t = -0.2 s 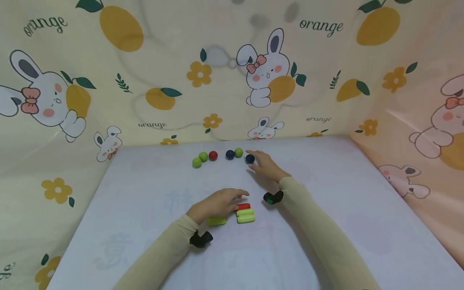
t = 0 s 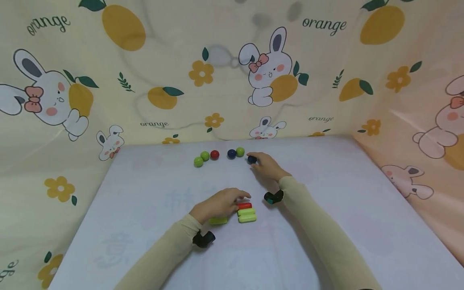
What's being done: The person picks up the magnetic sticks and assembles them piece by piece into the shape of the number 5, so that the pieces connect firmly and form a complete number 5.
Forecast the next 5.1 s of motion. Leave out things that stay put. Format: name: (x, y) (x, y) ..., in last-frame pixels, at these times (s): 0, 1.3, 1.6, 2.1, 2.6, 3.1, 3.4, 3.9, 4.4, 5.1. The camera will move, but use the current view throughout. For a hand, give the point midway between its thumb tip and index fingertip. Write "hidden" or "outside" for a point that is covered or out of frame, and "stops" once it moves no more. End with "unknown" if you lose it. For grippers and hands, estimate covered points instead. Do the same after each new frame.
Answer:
red magnetic stick: (244, 206) (234, 191) (232, 190) (231, 189) (227, 182) stops
dark blue magnetic ball: (252, 159) (252, 178) (250, 181) (245, 185) (241, 181) stops
green magnetic ball: (198, 162) (198, 162) (198, 162) (198, 162) (198, 162) (198, 162) (198, 162) (198, 161) (195, 165) (200, 172)
left hand: (248, 202) (239, 193) (238, 192) (236, 191) (229, 181) (207, 166) (203, 158) (204, 160) (201, 165) (206, 171)
right hand: (254, 160) (254, 177) (252, 182) (247, 185) (243, 181) stops

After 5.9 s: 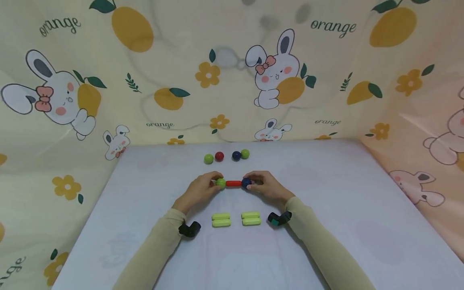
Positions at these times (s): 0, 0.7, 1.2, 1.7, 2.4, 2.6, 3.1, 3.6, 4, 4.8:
light green magnetic stick: (221, 217) (221, 217) (221, 217) (221, 217) (221, 217) (221, 216) (220, 217) (222, 205) (220, 200) (220, 194)
left hand: (227, 183) (226, 183) (222, 178) (220, 178) (226, 212) (225, 215) (226, 214) (225, 202) (224, 199) (224, 196)

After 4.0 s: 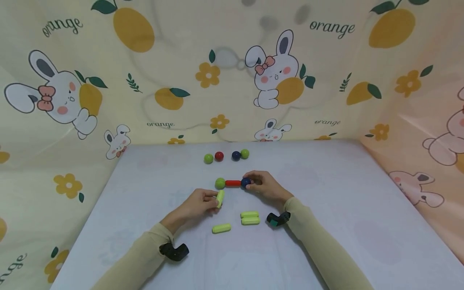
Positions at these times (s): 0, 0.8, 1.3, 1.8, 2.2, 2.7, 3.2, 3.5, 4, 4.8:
right hand: (248, 182) (248, 182) (248, 182) (248, 182) (248, 181) (249, 178) (253, 156) (249, 153) (253, 156) (252, 159)

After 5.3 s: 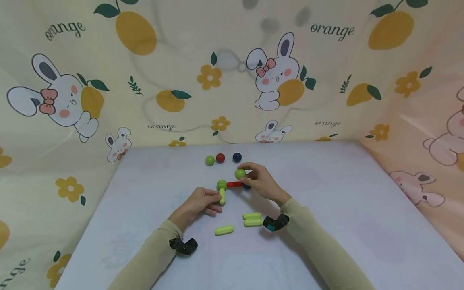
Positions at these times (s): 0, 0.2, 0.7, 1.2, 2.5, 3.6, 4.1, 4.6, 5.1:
dark blue magnetic ball: (246, 186) (246, 186) (246, 186) (246, 186) (246, 180) (246, 177) stops
green magnetic ball: (240, 174) (236, 178) (227, 197) (225, 206) (224, 207) (221, 201) stops
right hand: (242, 173) (239, 178) (230, 197) (229, 206) (227, 206) (227, 199) (235, 194) (253, 205) (253, 210)

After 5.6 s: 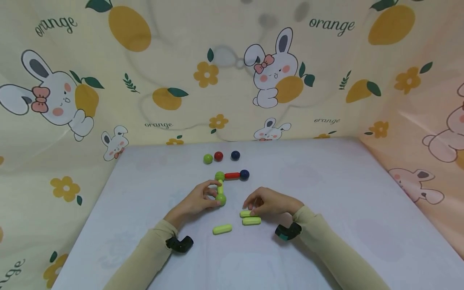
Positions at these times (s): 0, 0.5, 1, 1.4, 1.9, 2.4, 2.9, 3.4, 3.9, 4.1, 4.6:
light green magnetic stick: (249, 213) (244, 199) (238, 196) (234, 199) stops
dark blue magnetic ball: (236, 155) (236, 155) (236, 155) (236, 155) (236, 155) (236, 155) (236, 155) (235, 156) (238, 155) (240, 157) (245, 174)
right hand: (251, 211) (246, 197) (240, 194) (237, 198) (238, 197) (248, 172) (247, 155) (238, 154) (240, 155) (242, 157) (248, 176)

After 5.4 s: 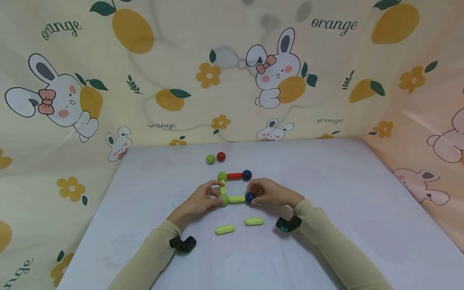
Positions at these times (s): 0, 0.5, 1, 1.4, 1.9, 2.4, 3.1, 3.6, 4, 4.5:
green magnetic ball: (223, 201) (223, 193) stops
light green magnetic stick: (254, 222) (254, 222) (254, 222) (254, 222) (252, 222) (251, 208) (253, 202) stops
right hand: (254, 198) (253, 191) (253, 188) (255, 189) (252, 224) (254, 207) (258, 198) (256, 191) stops

